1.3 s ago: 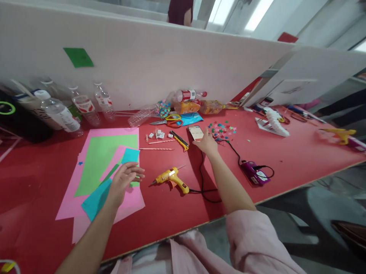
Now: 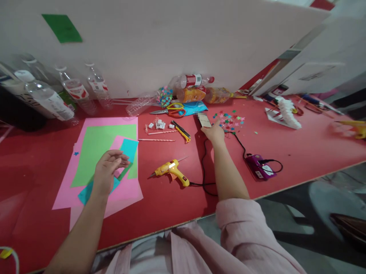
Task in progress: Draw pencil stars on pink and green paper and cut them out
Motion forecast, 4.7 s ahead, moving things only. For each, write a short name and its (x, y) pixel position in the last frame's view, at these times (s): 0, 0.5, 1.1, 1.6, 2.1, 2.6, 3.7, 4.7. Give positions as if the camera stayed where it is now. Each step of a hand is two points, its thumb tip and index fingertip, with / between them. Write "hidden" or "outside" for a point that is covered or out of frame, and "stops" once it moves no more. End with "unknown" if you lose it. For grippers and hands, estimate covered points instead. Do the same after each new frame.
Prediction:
smartphone: (204, 120) (199, 112) stops
yellow hot glue gun: (171, 170) (171, 170) (171, 170) (169, 171) (215, 143) (209, 146) stops
bunch of blue and green paper scraps: (117, 167) (117, 167) (117, 167) (117, 167) (117, 167) (117, 167) (120, 167) (165, 176)
narrow pink paper strip: hidden hidden hidden (115, 159) (115, 159) (115, 159) (119, 164) (174, 157)
small pink paper sheet: (123, 195) (123, 195) (123, 195) (123, 195) (123, 195) (123, 195) (104, 157) hidden
left hand: (123, 157)/(121, 153) (124, 159)/(123, 154) (124, 156)/(123, 153) (116, 154)/(114, 151) (118, 156)/(118, 153) (111, 185)/(105, 163) (123, 179)/(108, 163) unknown
right hand: (202, 130)/(217, 120) (197, 121)/(211, 111) (182, 132)/(182, 129) (176, 179)/(177, 174) (214, 150)/(215, 149) (155, 163)/(153, 155) (122, 168)/(123, 153) (171, 164)/(174, 156)

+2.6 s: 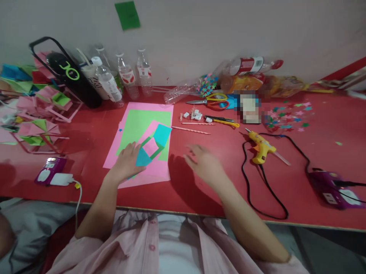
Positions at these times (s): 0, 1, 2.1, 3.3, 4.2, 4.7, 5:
bunch of blue and green paper scraps: (151, 148) (154, 150) (200, 166) (193, 167) (193, 167) (198, 169) (197, 168)
narrow pink paper strip: (151, 145) (156, 145) (214, 149) (201, 152) stops
small pink paper sheet: (152, 131) (148, 137) hidden (137, 147) (125, 145) stops
stack of large green and pink sheets: (141, 135) (141, 135) (141, 135) (146, 138) (126, 138) stops
left hand: (144, 164)/(141, 144) (155, 161)/(144, 144) unknown
right hand: (189, 153)/(187, 145) (156, 151)/(158, 138) (208, 156)/(211, 149) (162, 163)/(165, 146) (172, 156)/(168, 148) (219, 106)/(215, 103) (214, 105)/(212, 101)

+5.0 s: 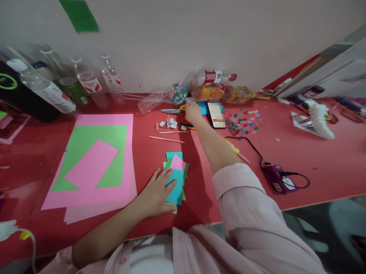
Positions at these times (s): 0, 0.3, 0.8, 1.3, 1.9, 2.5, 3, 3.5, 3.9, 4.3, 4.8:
scissors with red and yellow handles: (181, 110) (210, 117) (176, 155) (180, 158) (177, 158) (167, 157) (167, 156) (176, 152) (178, 151) (200, 147) (182, 154)
bunch of blue and green paper scraps: (174, 180) (175, 179) (174, 181) (176, 185) (165, 187) (151, 177) (149, 175) (152, 185) (154, 191) (137, 171) (140, 171)
narrow pink paper strip: (178, 163) (178, 163) (178, 163) (178, 163) (168, 161) (149, 153) (152, 149) (158, 160) (161, 166) (167, 156) (165, 162)
left hand: (175, 209)/(177, 181) (173, 204)/(175, 180) (171, 199)/(170, 178) (172, 202)/(171, 180) (165, 178)/(165, 171) (150, 171)/(148, 160) (148, 169)/(154, 166) unknown
right hand: (187, 111)/(185, 107) (214, 126)/(210, 121) (175, 160)/(175, 155) (181, 166)/(180, 160) (175, 169)/(178, 160) (156, 166)/(166, 161) (159, 166)/(166, 161) (164, 160)/(172, 156) (164, 158)/(174, 154) (178, 149)/(188, 149) (175, 153)/(183, 152)

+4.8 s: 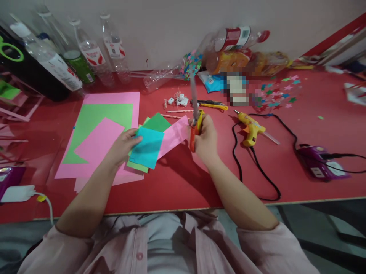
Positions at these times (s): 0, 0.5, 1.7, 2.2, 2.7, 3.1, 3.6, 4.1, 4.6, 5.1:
scissors with red and yellow handles: (196, 116) (215, 104) (194, 117) (182, 124) (176, 129) (177, 127) (188, 119) (188, 133) (197, 141) (204, 145)
bunch of blue and green paper scraps: (146, 145) (129, 147) (128, 146) (128, 146) (128, 146) (128, 146) (128, 146) (128, 146) (128, 146) (151, 140)
narrow pink paper strip: (174, 135) (170, 139) (146, 130) (125, 119) (144, 137) (146, 120) (145, 142) (150, 143) (147, 140) (159, 147)
left hand: (144, 136)/(144, 132) (128, 137)/(129, 129) (145, 134)/(147, 150) (121, 122)/(122, 135) (164, 148)/(164, 153) (143, 143)/(139, 149) (134, 147)/(127, 130) (137, 145)/(135, 129) (129, 141)/(133, 127) (139, 151)/(151, 124)
right hand: (187, 127)/(196, 124) (190, 120)/(201, 121) (175, 132)/(186, 131) (174, 133)/(184, 133) (164, 143)/(172, 139) (172, 138)/(179, 135) (189, 128)/(192, 127) (200, 141)/(192, 133) (203, 147)/(202, 139) (175, 143)/(172, 125)

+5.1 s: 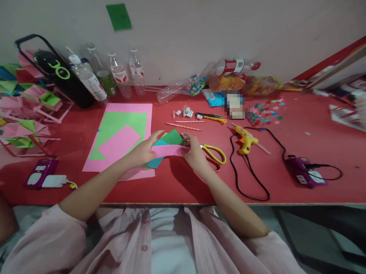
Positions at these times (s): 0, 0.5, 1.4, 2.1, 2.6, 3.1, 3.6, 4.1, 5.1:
bunch of blue and green paper scraps: (164, 145) (172, 149) (165, 158) (169, 150) (171, 151) (161, 156) (170, 152) (160, 157) (164, 155)
narrow pink paper strip: (169, 151) (174, 156) (166, 176) (164, 173) (170, 161) (162, 159) (172, 158) (162, 163) (167, 158)
left hand: (154, 153)/(164, 132) (162, 160)/(168, 153) (162, 159)/(165, 157) (160, 154)/(163, 152) (163, 150)/(165, 153) (155, 157)/(163, 154) (157, 158)/(164, 150) (153, 160)/(158, 157) (157, 157)/(159, 162)
right hand: (182, 149)/(180, 133) (189, 157)/(182, 136) (179, 158)/(172, 148) (182, 174)/(175, 162) (180, 161)/(176, 162) (167, 152)/(162, 150) (187, 149)/(182, 149) (171, 160)/(161, 152) (173, 156)/(171, 158)

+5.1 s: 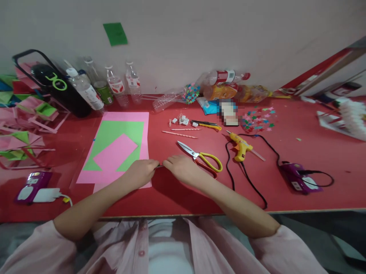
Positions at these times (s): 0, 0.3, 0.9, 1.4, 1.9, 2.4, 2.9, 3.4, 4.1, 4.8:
scissors with red and yellow handles: (200, 158) (200, 158) (200, 158) (200, 158) (198, 157) (196, 156) (203, 158) (216, 147) stops
bunch of blue and green paper scraps: (160, 165) (163, 161) (158, 81) (143, 91) stops
narrow pink paper strip: (162, 168) (164, 166) (159, 84) (144, 95) stops
small pink paper sheet: (116, 154) (116, 154) (116, 154) (116, 154) (116, 154) (116, 154) (130, 158) (146, 173) (159, 167) (159, 167)
stack of large green and pink sheets: (116, 146) (116, 146) (116, 146) (116, 146) (118, 145) (120, 148) (129, 150) (145, 163) (157, 158) (156, 158)
pink patterned pencil: (180, 135) (180, 135) (180, 135) (180, 135) (180, 135) (180, 135) (180, 135) (180, 135) (199, 146) (179, 163)
left hand: (153, 167)/(155, 172) (157, 165)/(158, 165) (155, 158)/(158, 158) (148, 155)/(152, 157) (128, 152)/(116, 143) (113, 154)/(95, 147) (123, 156)/(108, 148) (136, 174)/(119, 161) (143, 171)/(131, 158) (126, 148)/(128, 151)
right hand: (168, 166)/(167, 168) (174, 159)/(173, 163) (169, 79)/(165, 79) (147, 89)/(145, 88) (145, 135)/(139, 131) (192, 159)/(191, 151) (208, 169)/(205, 158) (216, 150)/(216, 148) (189, 141)/(185, 139) (176, 162)/(172, 158)

